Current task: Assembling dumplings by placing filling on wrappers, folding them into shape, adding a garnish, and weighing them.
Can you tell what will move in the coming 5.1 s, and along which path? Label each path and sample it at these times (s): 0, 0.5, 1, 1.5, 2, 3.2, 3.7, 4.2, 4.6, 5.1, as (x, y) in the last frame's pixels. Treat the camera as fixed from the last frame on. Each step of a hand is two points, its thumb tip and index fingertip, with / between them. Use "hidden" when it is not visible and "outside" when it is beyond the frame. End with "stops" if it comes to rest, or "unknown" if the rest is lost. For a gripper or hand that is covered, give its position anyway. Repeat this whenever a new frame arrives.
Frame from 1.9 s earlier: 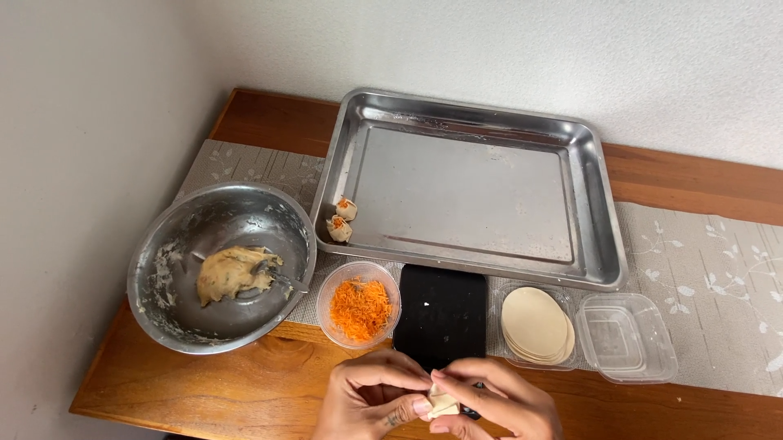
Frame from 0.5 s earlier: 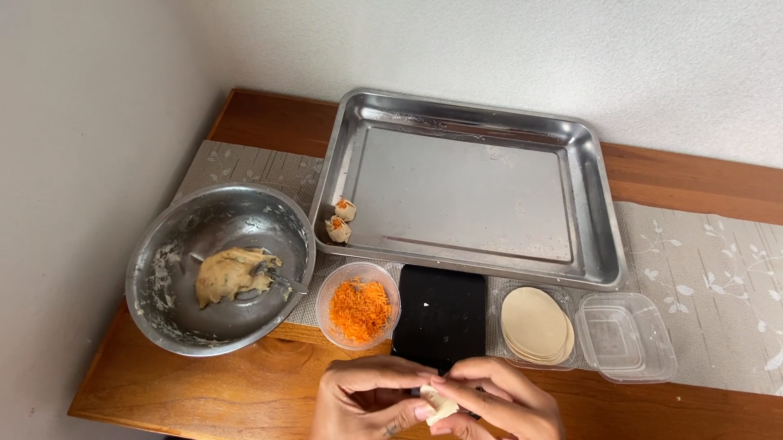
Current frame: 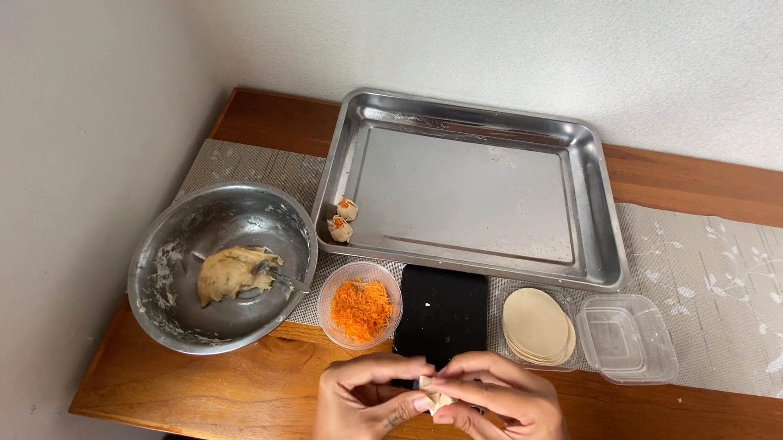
pleated dumpling: (436, 395) (434, 396) (429, 388) (423, 401) (418, 385) (431, 393) (421, 389) (427, 414) (436, 411) (424, 419)
left hand: (432, 405)/(425, 363) (430, 404)/(427, 373) (418, 407)/(423, 362) (401, 417)/(416, 374) (394, 388)/(413, 352) (414, 382)/(414, 361) (413, 394)/(416, 357) (410, 416)/(407, 370) (419, 408)/(418, 387) (444, 418)/(431, 421)
right hand: (435, 410)/(433, 380) (427, 420)/(427, 377) (520, 372)/(517, 324) (620, 344)/(609, 320) (646, 319)/(652, 319) (417, 404)/(415, 368) (412, 408)/(407, 387) (416, 418)/(397, 399) (431, 427)/(412, 398) (421, 421)/(412, 403)

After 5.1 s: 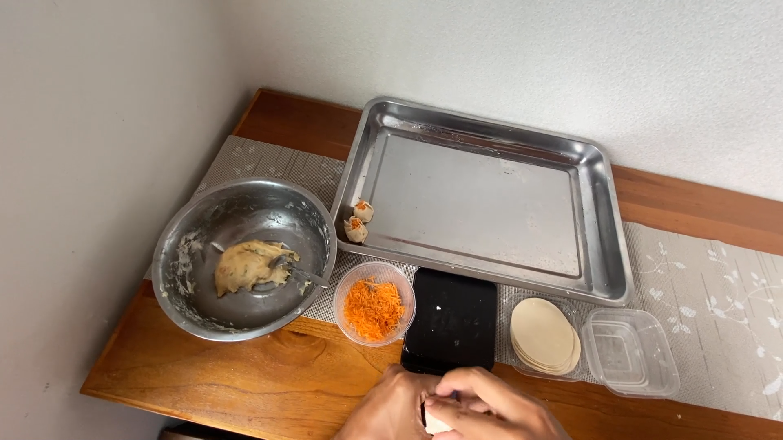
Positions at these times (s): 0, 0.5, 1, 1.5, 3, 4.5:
pleated dumpling: (437, 418) (421, 415) (408, 380) (378, 371) (333, 350) (366, 347)
left hand: (455, 419)/(441, 421) (452, 419)/(434, 421) (461, 394)/(458, 363) (429, 356)/(401, 374) (375, 334)/(351, 353) (392, 350)/(371, 355)
right hand: (436, 417)/(427, 400) (440, 418)/(423, 415) (470, 383)/(468, 380) (453, 361)/(458, 351) (365, 301)/(359, 308) (360, 340)/(364, 337)

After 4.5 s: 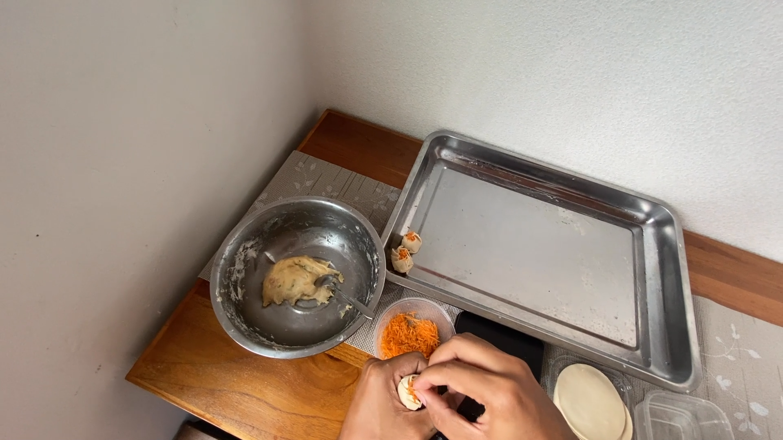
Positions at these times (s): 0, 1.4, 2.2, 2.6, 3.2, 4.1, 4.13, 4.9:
pleated dumpling: (411, 391) (410, 400) (409, 399) (413, 400) (378, 382) (346, 368) (346, 367) (386, 384)
left hand: (438, 400)/(416, 401) (447, 411)/(423, 409) (445, 408)/(425, 410) (456, 409)/(434, 410) (433, 387)/(408, 396) (399, 362)/(370, 378) (398, 361)/(369, 377) (422, 394)/(409, 390)
right hand: (417, 390)/(421, 388) (424, 406)/(424, 415) (424, 411)/(420, 402) (438, 397)/(435, 407) (440, 338)/(433, 325) (423, 349)/(404, 347) (420, 343)/(404, 344) (391, 376)/(387, 380)

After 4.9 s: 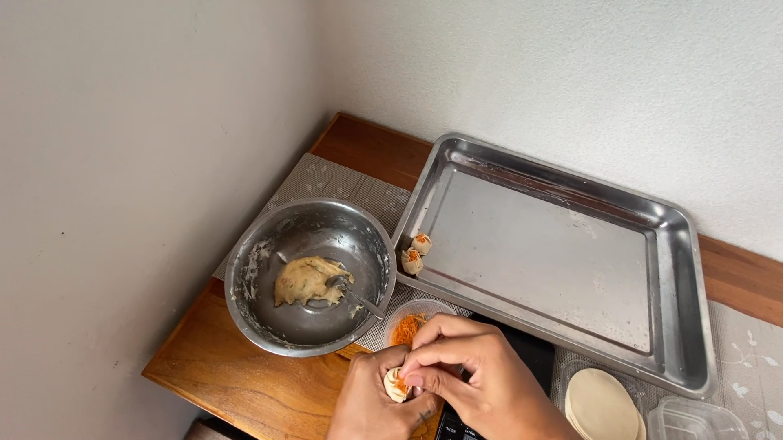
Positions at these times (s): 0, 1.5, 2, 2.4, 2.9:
right hand: (403, 374)/(398, 378) (412, 399)/(408, 395) (415, 394)/(406, 398) (421, 399)/(415, 407) (418, 401)/(410, 401)

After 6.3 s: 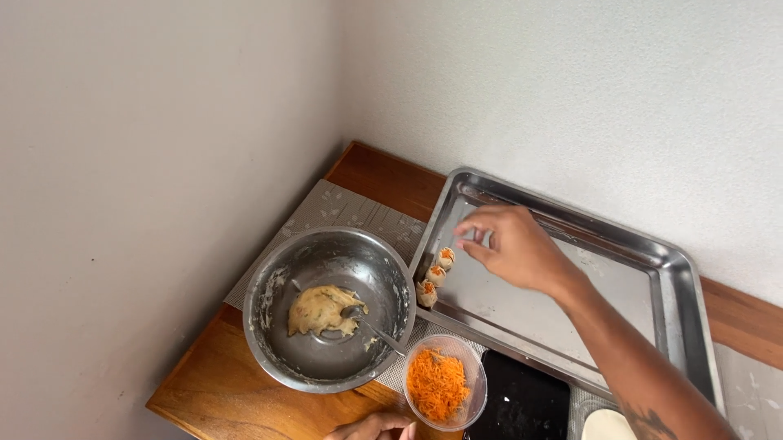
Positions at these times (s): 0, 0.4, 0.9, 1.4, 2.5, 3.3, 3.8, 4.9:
left hand: (415, 416)/(408, 420) (419, 413)/(411, 429) (417, 418)/(411, 431) (421, 413)/(412, 428) (418, 413)/(411, 425) (419, 413)/(408, 428) (418, 414)/(409, 430) (418, 417)/(408, 435)
right hand: (461, 246)/(453, 239) (441, 395)/(448, 405) (453, 369)/(442, 374) (458, 253)/(454, 253) (463, 257)/(452, 249) (457, 249)/(446, 246) (458, 253)/(446, 252) (457, 274)/(437, 268)

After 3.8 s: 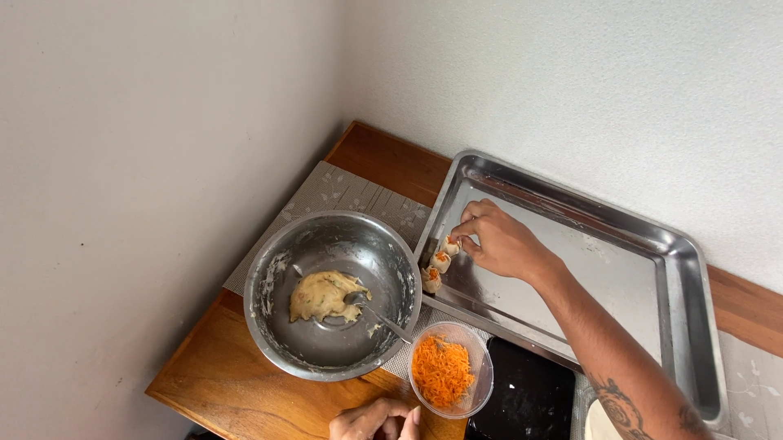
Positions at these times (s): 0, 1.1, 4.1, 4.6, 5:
round dumpling wrapper: (598, 423) (598, 423) outside outside outside
right hand: (463, 241)/(450, 240) (462, 263)/(442, 256) outside outside outside

